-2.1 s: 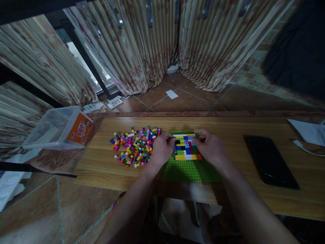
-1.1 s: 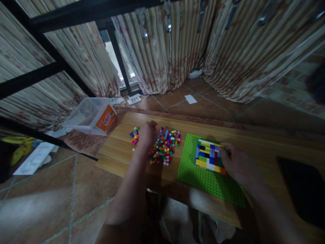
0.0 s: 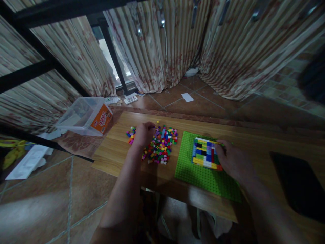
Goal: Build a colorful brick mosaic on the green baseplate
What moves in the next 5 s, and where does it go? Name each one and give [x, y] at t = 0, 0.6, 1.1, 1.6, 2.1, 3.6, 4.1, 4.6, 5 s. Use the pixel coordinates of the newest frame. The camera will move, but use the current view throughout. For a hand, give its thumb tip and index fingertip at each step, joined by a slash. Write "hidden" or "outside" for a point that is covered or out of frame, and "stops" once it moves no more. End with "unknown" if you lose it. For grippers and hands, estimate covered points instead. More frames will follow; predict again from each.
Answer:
small dark blue brick: hidden hidden hidden [186, 142] [194, 142] stops
left hand: [153, 130]/[156, 128] [152, 128]/[155, 127] [152, 128]/[154, 127] [186, 143]/[188, 144] [194, 146]/[196, 147] [193, 144]/[195, 146] [196, 143]/[196, 146] [190, 138]/[191, 143] [158, 124]/[158, 123]

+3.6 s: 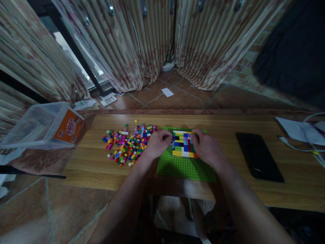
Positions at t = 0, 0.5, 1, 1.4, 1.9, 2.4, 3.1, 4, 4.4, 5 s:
small dark blue brick: hidden hidden hidden hidden [139, 124] [171, 140] [174, 138] stops
left hand: [171, 138]/[174, 141] [174, 138]/[174, 140] [168, 134]/[169, 138] [136, 124]/[136, 123] [139, 125]/[142, 126] [172, 141]/[174, 142] [174, 140]/[174, 141] [149, 129]/[151, 132] [152, 132]/[155, 132] [156, 133]/[157, 133]

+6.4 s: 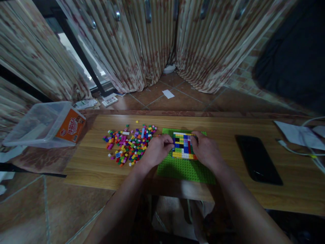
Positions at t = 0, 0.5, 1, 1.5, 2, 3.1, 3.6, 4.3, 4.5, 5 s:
left hand: [173, 146]/[174, 147] [174, 146]/[174, 145] [173, 147]/[174, 147] [147, 137]/[149, 137] [147, 132]/[152, 133] [148, 132]/[150, 133] [150, 140]/[156, 137] [151, 132]/[156, 132] [150, 133]/[155, 131] [148, 133]/[154, 133]

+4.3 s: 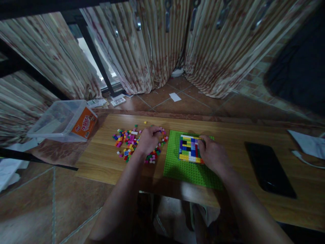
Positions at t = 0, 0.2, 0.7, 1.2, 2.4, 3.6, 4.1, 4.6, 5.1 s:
small indigo brick: hidden hidden [158, 131] [172, 138] [181, 146] stops
left hand: [159, 133]/[164, 134] [158, 133]/[163, 132] [156, 134]/[161, 134] [171, 139]/[175, 139] [179, 150]/[181, 151] [182, 147]/[182, 149] [176, 142]/[176, 148] [149, 153]/[151, 154] [158, 152]/[160, 153]

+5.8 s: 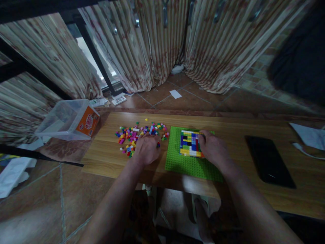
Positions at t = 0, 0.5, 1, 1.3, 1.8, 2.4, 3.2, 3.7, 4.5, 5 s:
small indigo brick: hidden hidden [168, 143] [178, 145] [181, 145] stops
left hand: [158, 146]/[158, 145] [159, 144]/[162, 143] [167, 145]/[171, 146] [177, 146]/[180, 148] [179, 143]/[183, 147] [179, 144]/[181, 148] [179, 145]/[183, 144] [180, 144]/[181, 144] [170, 136]/[173, 141] [147, 152]/[150, 153]

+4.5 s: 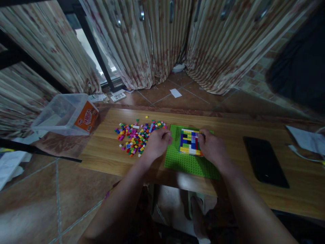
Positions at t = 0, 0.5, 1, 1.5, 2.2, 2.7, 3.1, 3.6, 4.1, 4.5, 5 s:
small indigo brick: hidden hidden hidden hidden hidden [148, 138] [178, 145] [180, 144] stops
left hand: [170, 135]/[173, 139] [147, 150]/[150, 150] [135, 153]/[138, 153] [139, 150]/[142, 149] [141, 148]/[145, 147] [149, 141]/[150, 143] [177, 146]/[181, 148] [178, 145]/[182, 144] [179, 143]/[184, 139] [178, 144]/[181, 141] [179, 145]/[182, 141]

